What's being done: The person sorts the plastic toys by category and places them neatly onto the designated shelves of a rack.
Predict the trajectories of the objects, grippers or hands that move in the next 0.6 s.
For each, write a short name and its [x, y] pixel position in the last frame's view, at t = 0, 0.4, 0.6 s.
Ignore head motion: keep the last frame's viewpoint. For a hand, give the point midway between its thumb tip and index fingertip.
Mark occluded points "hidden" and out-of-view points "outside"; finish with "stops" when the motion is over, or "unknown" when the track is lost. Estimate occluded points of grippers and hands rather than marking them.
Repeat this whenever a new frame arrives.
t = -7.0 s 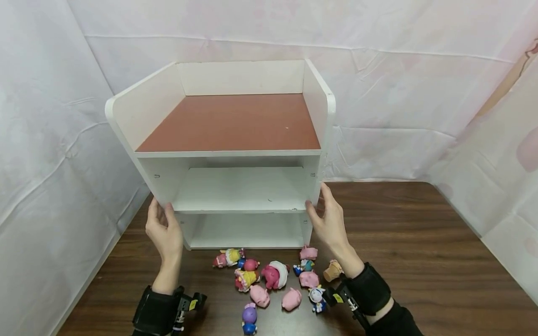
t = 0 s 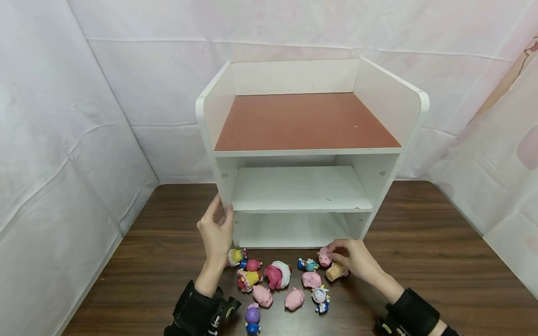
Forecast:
pink toy pig: [324, 257] [331, 252] [336, 249]
right hand: [327, 258] [336, 253] [341, 250]

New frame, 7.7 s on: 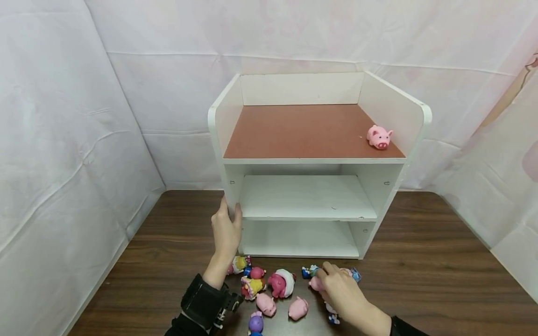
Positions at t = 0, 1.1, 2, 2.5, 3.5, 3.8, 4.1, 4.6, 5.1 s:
pink toy pig: [317, 284] [334, 260] [370, 271] [369, 275] [372, 275] stops
right hand: [319, 287] [333, 262] [369, 274] [368, 278] [373, 276] stops

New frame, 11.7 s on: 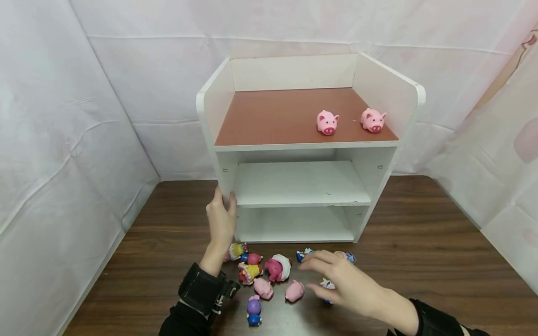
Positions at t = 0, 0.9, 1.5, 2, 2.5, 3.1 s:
pink toy pig: [294, 291] [292, 293] [296, 289] [303, 281] [305, 283] [305, 286]
right hand: [301, 281] [290, 303] [292, 295] [300, 287] stops

